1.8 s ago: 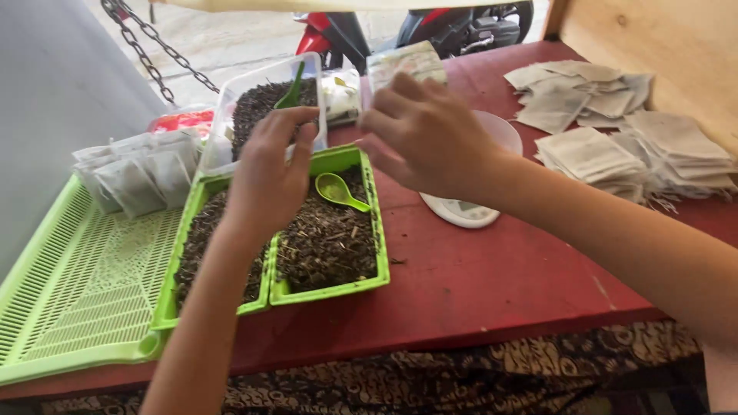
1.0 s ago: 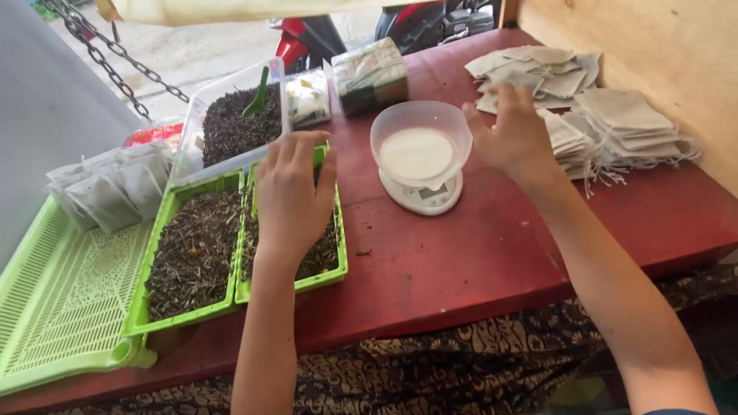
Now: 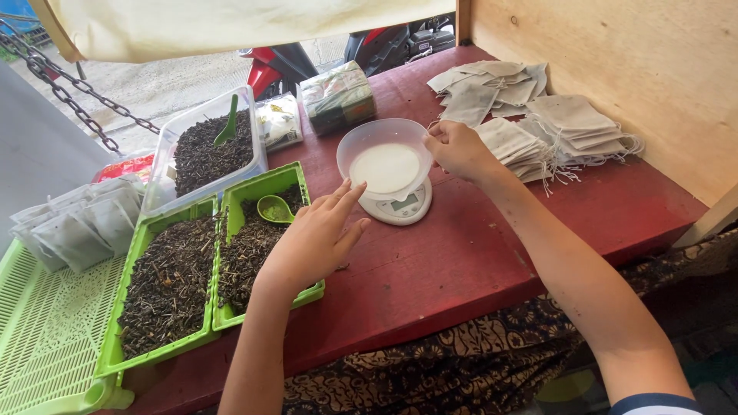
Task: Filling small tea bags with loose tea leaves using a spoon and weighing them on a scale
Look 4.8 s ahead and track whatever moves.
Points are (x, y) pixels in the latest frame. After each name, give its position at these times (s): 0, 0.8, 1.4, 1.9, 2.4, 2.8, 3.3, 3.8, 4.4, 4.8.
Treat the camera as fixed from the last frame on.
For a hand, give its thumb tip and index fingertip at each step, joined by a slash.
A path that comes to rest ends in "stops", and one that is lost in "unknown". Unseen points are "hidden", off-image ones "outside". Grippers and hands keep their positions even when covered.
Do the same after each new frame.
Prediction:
light green plastic spoon: (278, 211) (278, 211) (288, 209) (286, 212) (282, 204) (277, 214) (279, 230) (271, 237) (278, 203) (272, 206)
left hand: (365, 226)/(365, 186) (246, 187)/(246, 163) (235, 186)/(233, 173) (230, 190)/(231, 175) (236, 192)/(224, 158) (237, 190)/(199, 140) (195, 194)/(199, 194) (203, 198)/(204, 201) (217, 213)/(214, 237) (220, 216)/(215, 237)
right hand: (424, 141)/(426, 137) (288, 180)/(290, 173) (294, 229)/(301, 223) (290, 232)/(299, 223) (272, 206)/(286, 199) (263, 211)/(254, 198) (254, 212)/(246, 222) (248, 247)/(244, 244) (269, 208)/(264, 201) (265, 199)/(261, 194)

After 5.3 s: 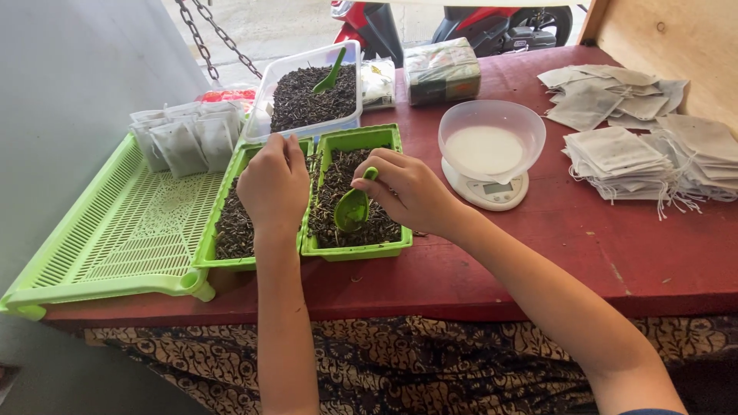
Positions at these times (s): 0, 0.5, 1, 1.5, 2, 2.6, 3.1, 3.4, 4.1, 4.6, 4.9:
light green plastic spoon: (354, 204) (361, 215) (359, 204) (362, 179) (362, 162) (349, 217) (351, 199) (357, 187) (365, 157) (360, 181) (345, 209)
left hand: (292, 138)/(289, 160) (293, 139)/(290, 162) (292, 140)/(289, 162) (324, 153)/(317, 170) stops
right hand: (357, 180)/(355, 185) (353, 190)/(362, 193) (352, 191)/(351, 185) (366, 169)/(361, 161) (374, 158)/(369, 152) (350, 201)/(353, 201) (353, 193)/(349, 185) (360, 178)/(357, 171) (378, 161)/(372, 153) (369, 169)/(368, 165) (350, 196)/(351, 192)

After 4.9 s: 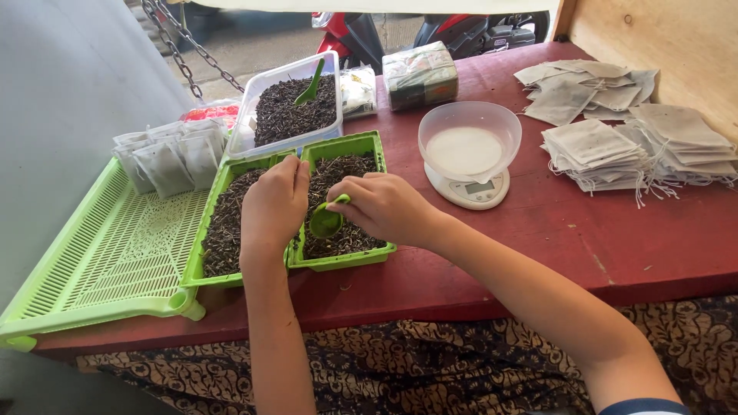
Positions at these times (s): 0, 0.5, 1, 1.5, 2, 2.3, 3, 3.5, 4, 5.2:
light green plastic spoon: (327, 218) (331, 199) (341, 189) (351, 217) (347, 191) (351, 185) (351, 177) (355, 158) (356, 183) (358, 183)
left hand: (304, 164)/(301, 179) (304, 164)/(300, 183) (306, 166)/(300, 182) (309, 167)/(301, 183) (306, 168)/(301, 184) (312, 169)/(303, 183) (307, 167)/(305, 184) (307, 167)/(306, 181) (313, 168)/(309, 182) (573, 210)/(575, 191)
right hand: (332, 204)/(332, 201) (338, 195)/(334, 190) (348, 178)/(346, 174) (336, 202)/(347, 198) (344, 187)/(350, 183) (347, 184)/(353, 177) (352, 172)/(352, 166) (370, 173)/(358, 157) (348, 208)/(358, 174) (573, 162)/(582, 153)

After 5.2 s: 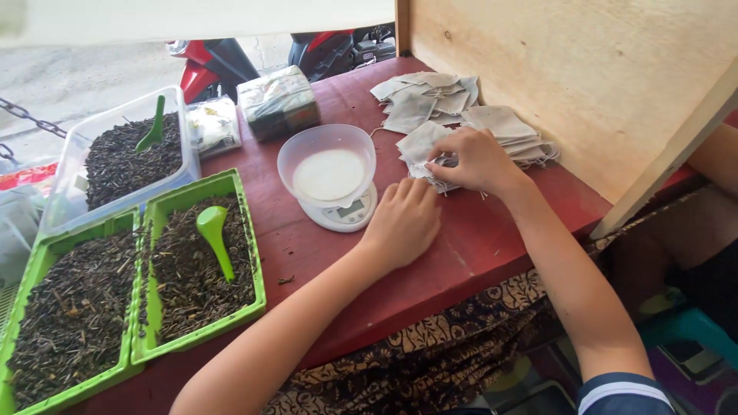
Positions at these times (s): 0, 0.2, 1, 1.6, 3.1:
left hand: (432, 216)/(430, 199) (436, 205)/(429, 170) (435, 206)/(432, 174) (435, 204)/(429, 169) (434, 207)/(433, 175)
right hand: (426, 170)/(431, 160) (430, 160)/(434, 160) (434, 173)/(436, 162) (438, 178)/(434, 165) (443, 153)/(444, 153)

